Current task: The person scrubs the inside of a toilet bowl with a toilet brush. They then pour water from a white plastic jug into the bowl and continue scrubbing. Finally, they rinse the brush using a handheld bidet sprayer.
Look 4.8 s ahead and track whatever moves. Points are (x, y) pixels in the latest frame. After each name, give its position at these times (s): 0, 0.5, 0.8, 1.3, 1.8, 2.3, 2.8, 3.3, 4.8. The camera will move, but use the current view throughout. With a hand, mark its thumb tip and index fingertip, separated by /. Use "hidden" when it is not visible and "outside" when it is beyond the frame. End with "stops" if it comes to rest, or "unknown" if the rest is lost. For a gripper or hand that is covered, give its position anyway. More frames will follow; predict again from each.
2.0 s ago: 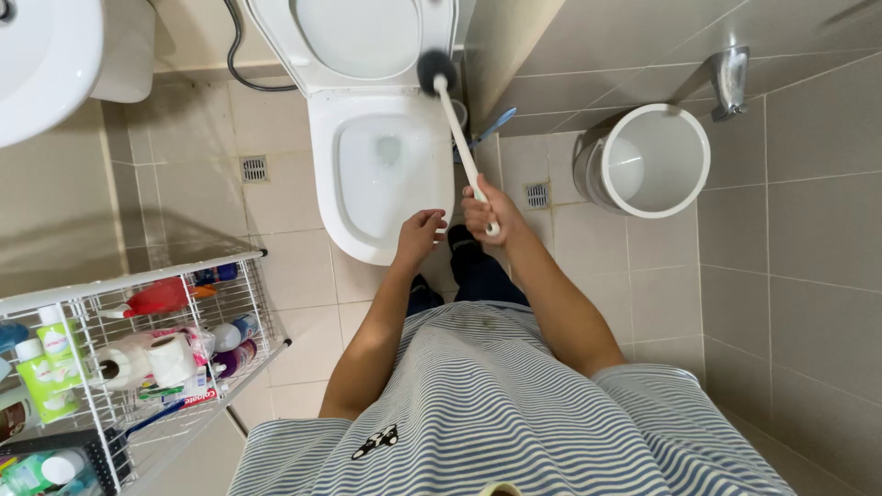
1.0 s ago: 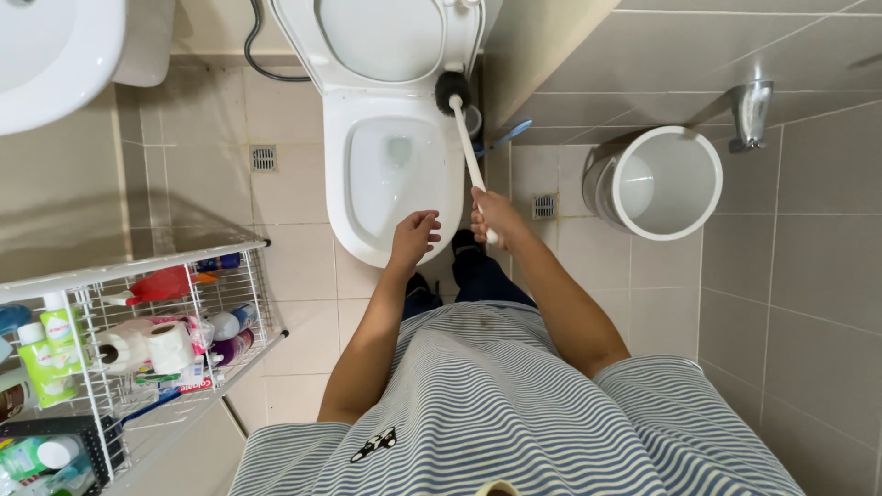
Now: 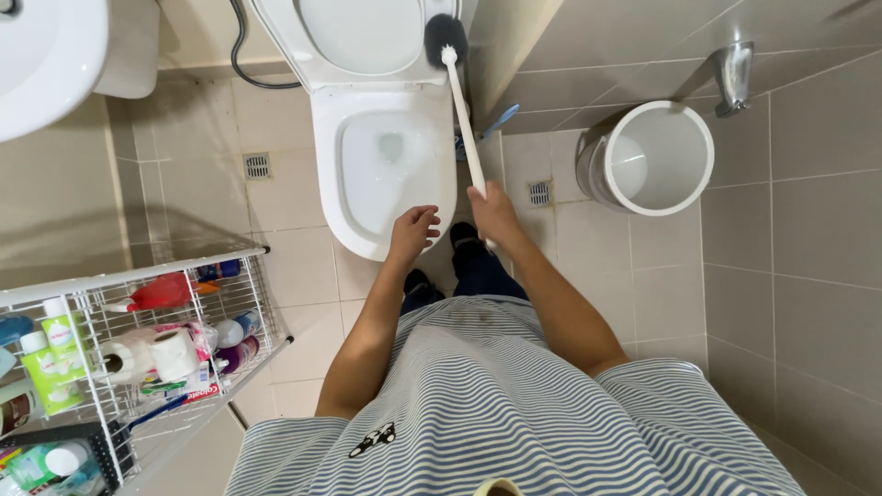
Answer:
toilet brush with white handle and black head: (466, 131) (461, 148) (464, 137) (403, 136) (355, 129) (366, 115) (371, 110) (351, 114) (382, 147)
left hand: (429, 212)/(436, 209) (436, 215)/(442, 213) (429, 212)/(436, 209) (405, 213)/(412, 210) (376, 230)/(382, 224) (368, 219)/(376, 213) (372, 219)/(378, 214) (383, 217)/(389, 212) (388, 250)/(394, 246)
right hand: (471, 186)/(475, 197) (480, 183)/(473, 199) (475, 163)/(472, 180) (415, 155)/(421, 168) (384, 161)/(395, 158) (403, 147)/(414, 151) (414, 148)/(418, 143) (393, 150)/(398, 153) (419, 186)/(423, 176)

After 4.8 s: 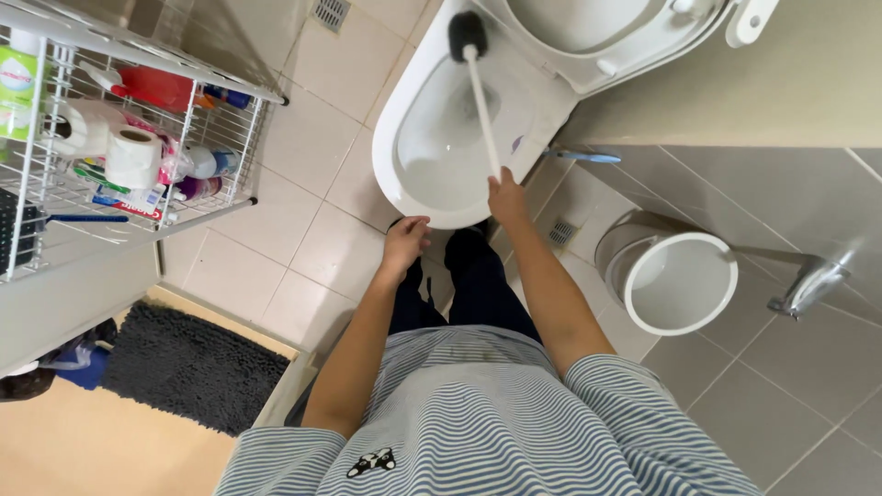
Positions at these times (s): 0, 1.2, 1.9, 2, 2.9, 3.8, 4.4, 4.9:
toilet brush with white handle and black head: (484, 114) (510, 117) (520, 121) (520, 115) (558, 202) (448, 145) (443, 137) (432, 182)
left hand: (423, 223)/(429, 220) (413, 230)/(418, 226) (420, 225)/(425, 221) (424, 224)/(430, 220) (435, 232)/(440, 229) (399, 237)/(407, 234) (383, 221)/(390, 218) (415, 226)/(420, 223)
right hand: (490, 178)/(499, 169) (516, 171)/(526, 161) (532, 174)/(546, 156) (534, 167)/(546, 150) (555, 258)/(566, 245) (448, 188)/(450, 182) (481, 193)/(482, 168) (482, 227)/(477, 204)

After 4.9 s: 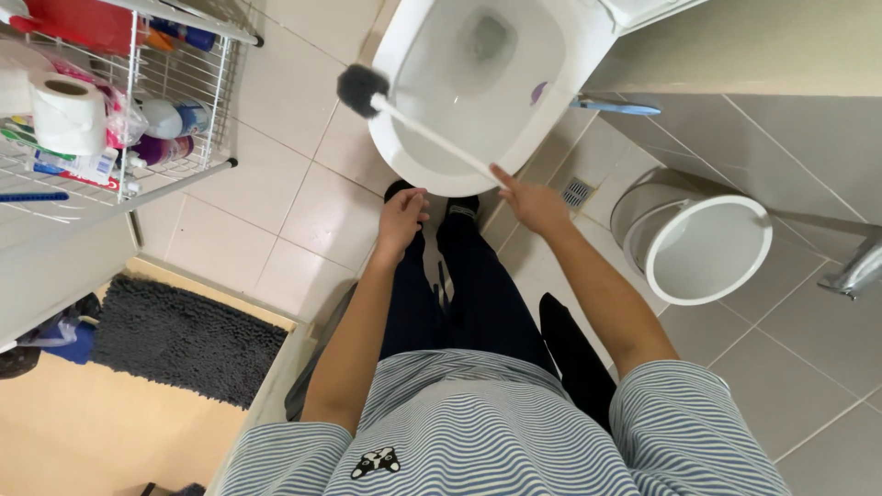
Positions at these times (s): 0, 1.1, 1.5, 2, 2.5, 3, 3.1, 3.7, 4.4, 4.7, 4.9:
toilet brush with white handle and black head: (438, 141) (440, 164) (444, 107) (389, 140) (357, 189) (352, 224) (358, 229) (412, 269) (472, 219) (461, 234) (476, 225)
left hand: (420, 196)/(425, 192) (425, 208)/(430, 202) (432, 207)/(436, 204) (400, 216)/(392, 218) (358, 263)/(347, 271) (348, 297)/(338, 300) (343, 296)/(334, 299) (385, 311)/(371, 309) (439, 263)/(422, 264) (428, 286)/(411, 286) (440, 274)/(422, 274)
right hand: (499, 196)/(493, 168) (503, 212)/(498, 184) (479, 187)/(486, 171) (459, 216)/(456, 206) (457, 215)/(462, 198) (455, 245)/(465, 222) (456, 248)/(467, 225) (467, 259)/(479, 237) (503, 257)/(517, 238) (516, 250)/(531, 229) (522, 245)/(537, 225)

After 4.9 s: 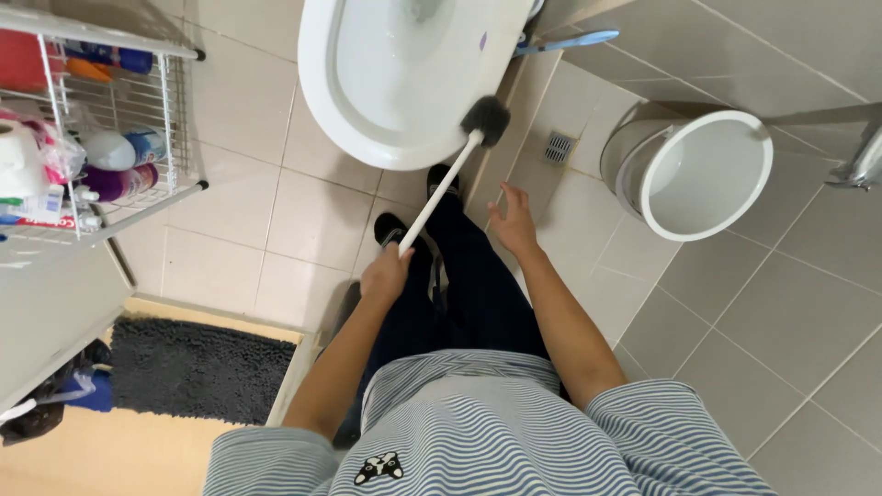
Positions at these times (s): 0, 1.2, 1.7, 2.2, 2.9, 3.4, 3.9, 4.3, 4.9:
toilet brush with white handle and black head: (438, 193) (480, 129) (489, 110) (498, 94) (417, 76) (332, 170) (327, 181) (326, 216) (363, 237)
left hand: (409, 251)/(393, 256) (458, 196)/(442, 209) (469, 184)/(456, 198) (468, 150)/(449, 162) (419, 159)/(412, 167) (350, 249)/(345, 261) (336, 256)/(328, 263) (330, 285)/(322, 294) (345, 295)/(337, 301)
right hand: (490, 204)/(502, 181) (519, 173)/(532, 151) (529, 168)/(537, 152) (530, 157)/(541, 136) (505, 156)/(513, 135) (456, 182)/(459, 158) (428, 202)/(433, 176) (426, 227)/(430, 204) (418, 240)/(423, 218)

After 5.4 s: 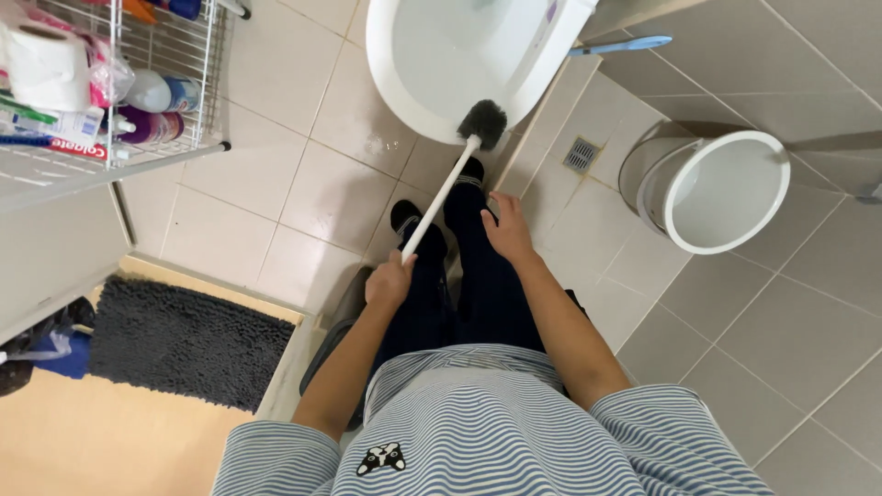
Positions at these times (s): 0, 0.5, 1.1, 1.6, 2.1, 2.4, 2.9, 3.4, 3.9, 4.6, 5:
toilet brush with white handle and black head: (437, 203) (469, 170) (550, 134) (598, 142) (616, 108) (644, 57) (662, 48) (673, 11) (632, 46) (585, 155) (584, 129)
left hand: (414, 256)/(397, 261) (442, 226)/(424, 232) (530, 187)/(526, 169) (543, 154)/(539, 145) (558, 144)/(553, 141) (577, 126)/(572, 123) (569, 137)/(566, 134) (572, 135)/(568, 132) (548, 156)/(547, 153) (516, 167)/(514, 164) (483, 192)/(484, 187)
right hand: (484, 212)/(492, 191) (488, 222)/(492, 214) (514, 165)/(505, 170) (579, 187)/(573, 191) (600, 145)/(601, 146) (620, 99)/(622, 104) (640, 90)/(637, 96) (636, 64)/(640, 64) (603, 91)/(604, 94) (565, 191)/(560, 193) (552, 169)/(554, 171)

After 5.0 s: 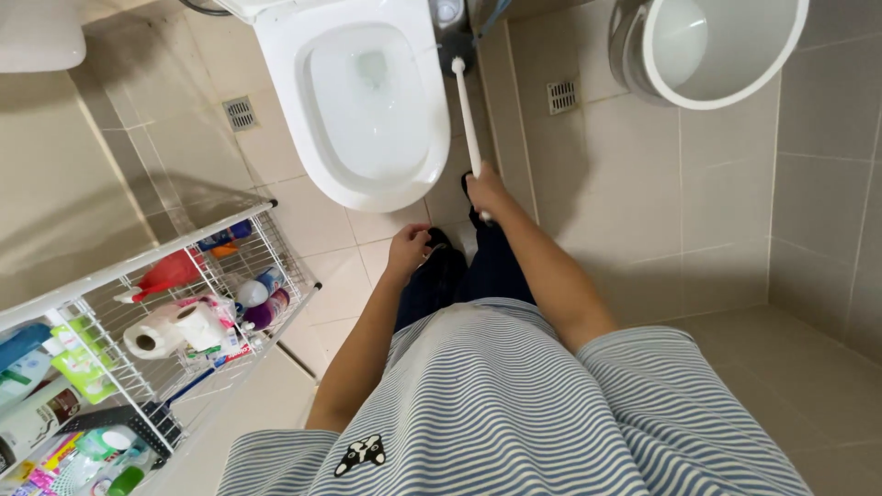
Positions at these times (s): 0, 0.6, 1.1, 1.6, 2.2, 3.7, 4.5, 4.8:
toilet brush with white handle and black head: (470, 128) (464, 187) (469, 209) (491, 234) (440, 277) (301, 236) (275, 208) (237, 143)
left hand: (426, 232)/(430, 226) (411, 270)/(416, 263) (415, 281)/(418, 273) (448, 289)/(450, 281) (440, 315)/(440, 305) (343, 315)/(345, 305) (313, 270)/(315, 261) (304, 240)/(308, 231)
right hand: (467, 176)/(477, 172) (458, 235)/(470, 226) (461, 248)/(467, 244) (495, 274)/(498, 272) (461, 298)/(462, 296) (341, 242)/(320, 222) (300, 192)/(283, 182) (273, 142)/(259, 123)

